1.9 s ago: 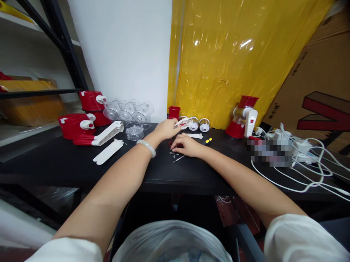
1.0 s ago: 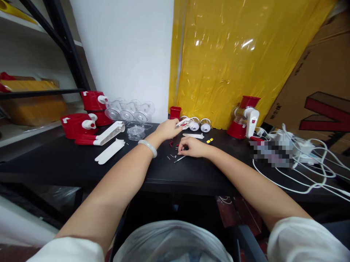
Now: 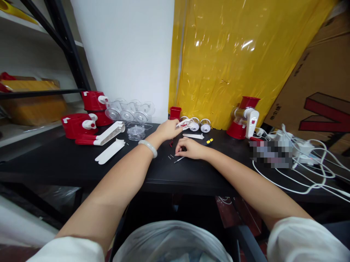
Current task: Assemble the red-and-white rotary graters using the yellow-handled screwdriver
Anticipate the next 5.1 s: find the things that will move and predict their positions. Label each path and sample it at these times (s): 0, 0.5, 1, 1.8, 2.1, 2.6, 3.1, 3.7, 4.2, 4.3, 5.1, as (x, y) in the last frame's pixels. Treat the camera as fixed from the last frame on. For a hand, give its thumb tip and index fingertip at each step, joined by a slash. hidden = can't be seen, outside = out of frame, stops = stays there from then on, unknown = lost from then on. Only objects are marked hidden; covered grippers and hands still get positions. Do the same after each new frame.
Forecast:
white crank handle with red grip: (183, 124) (183, 125) (183, 124) (183, 125) (182, 123) (186, 116) stops
flat white crank cover plate: (194, 136) (194, 136) (191, 135) (191, 136) (195, 130) (190, 126) (192, 126) (196, 121) (199, 118) (197, 119) (194, 123)
left hand: (182, 128)/(179, 128) (183, 129)/(180, 129) (182, 128)/(182, 128) (185, 127)/(180, 130) (185, 125)/(180, 126) (189, 122)/(187, 118) (193, 127)/(187, 116) (191, 127)/(189, 120) (186, 115)/(191, 117) (190, 117)/(191, 118) (192, 123)/(191, 114)
right hand: (176, 156)/(177, 155) (186, 138)/(188, 140) (195, 137)/(199, 135) (203, 136)/(200, 135) (207, 127)/(204, 128) (203, 123)/(199, 125) (200, 122)/(201, 119) (190, 126)/(192, 125) (195, 123)/(194, 123) (193, 125)/(192, 122) (196, 125)/(192, 119)

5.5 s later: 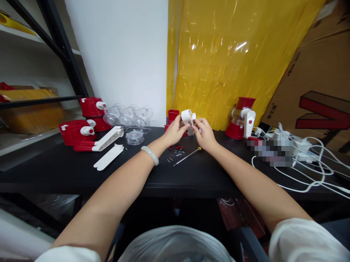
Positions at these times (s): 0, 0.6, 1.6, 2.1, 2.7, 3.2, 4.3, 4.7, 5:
flat white crank cover plate: (191, 125) (192, 126) (192, 126) (192, 126) (192, 126) (192, 125) (186, 119) (185, 120) (187, 122)
left hand: (190, 126)/(189, 117) (190, 126)/(189, 118) (190, 128)/(190, 119) (190, 128)/(190, 118) (190, 128)/(190, 119) (191, 128)/(190, 118) (180, 113)/(183, 115) (180, 113)/(182, 115) (184, 115)/(185, 118)

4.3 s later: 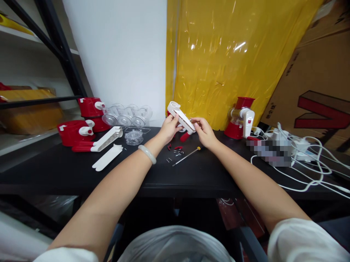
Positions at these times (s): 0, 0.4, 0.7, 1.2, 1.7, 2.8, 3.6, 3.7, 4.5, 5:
left hand: (179, 113)/(182, 115) (179, 113)/(181, 115) (183, 115)/(184, 118) (188, 119)/(186, 117) (189, 121)/(186, 116) (190, 120)/(187, 115) (193, 122)/(189, 117) (193, 122)/(189, 117) (186, 117)/(184, 116) (189, 121)/(184, 115)
right hand: (194, 124)/(190, 120) (193, 124)/(187, 126) (193, 125)/(189, 127) (189, 130)/(188, 127) (188, 132)/(187, 129) (187, 129)/(188, 130) (188, 130)/(190, 129) (188, 130)/(190, 129) (186, 132)/(187, 135) (186, 132)/(186, 134)

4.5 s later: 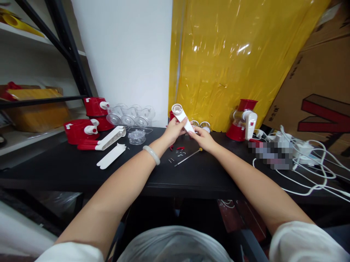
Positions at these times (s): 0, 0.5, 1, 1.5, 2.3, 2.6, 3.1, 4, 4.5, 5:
white crank handle with red grip: (183, 120) (183, 119) (183, 120) (181, 134) (180, 140) (181, 140) (178, 141) stops
flat white crank cover plate: (186, 124) (186, 123) (184, 122) (181, 135) (182, 141) (182, 141) (179, 142) stops
yellow and black screwdriver: (195, 152) (195, 152) (195, 152) (195, 152) (200, 152) (202, 152) (210, 145) stops
left hand: (188, 118)/(186, 117) (192, 122)/(186, 116) (185, 127)/(183, 123) (177, 140)/(179, 136) (174, 143)/(178, 140) (174, 144)/(178, 141) (182, 139)/(184, 134) (184, 153)/(182, 152) (183, 151)/(183, 150) (183, 149)/(184, 148)
right hand: (188, 133)/(190, 136) (188, 133)/(189, 135) (191, 133)/(191, 134) (201, 139)/(203, 145) (201, 139)/(204, 146) (204, 138)/(207, 145) (216, 133)/(217, 139) stops

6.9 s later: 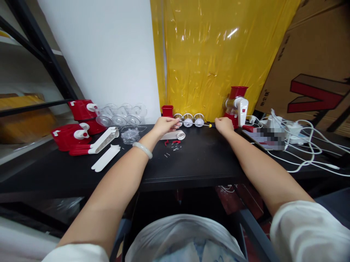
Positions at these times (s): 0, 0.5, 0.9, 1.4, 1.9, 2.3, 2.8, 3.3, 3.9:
yellow and black screwdriver: (203, 124) (203, 125) (203, 125) (200, 125) (193, 123) stops
left hand: (182, 118)/(180, 123) (181, 119)/(179, 123) (181, 119)/(179, 124) (179, 118)/(178, 123) (170, 116)/(170, 120) (167, 114)/(168, 118) (168, 111)/(168, 117) (168, 110)/(170, 116) (169, 113)/(167, 115)
right hand: (216, 120)/(215, 124) (216, 120)/(215, 124) (216, 119)/(215, 124) (211, 119)/(212, 128) (205, 120)/(209, 123) (201, 130)/(203, 125) stops

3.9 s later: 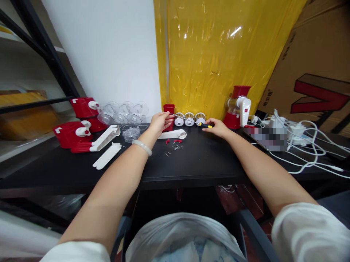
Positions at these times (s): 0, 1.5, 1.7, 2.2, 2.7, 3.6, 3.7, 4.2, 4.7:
white crank handle with red grip: (172, 135) (172, 135) (172, 135) (177, 135) (164, 111) stops
flat white crank cover plate: (170, 135) (170, 135) (170, 135) (175, 135) (164, 114) hidden hidden hidden hidden
yellow and black screwdriver: (194, 122) (194, 122) (195, 121) (196, 120) (200, 112) (194, 120) stops
left hand: (170, 112)/(169, 114) (165, 109)/(167, 112) (166, 111)/(167, 113) (178, 138)/(179, 129) (166, 117)/(165, 112) (162, 116)/(159, 111) stops
right hand: (202, 130)/(205, 126) (203, 130)/(205, 126) (204, 129)/(207, 125) (205, 127)/(208, 123) (206, 123)/(210, 121) (201, 125)/(206, 125) stops

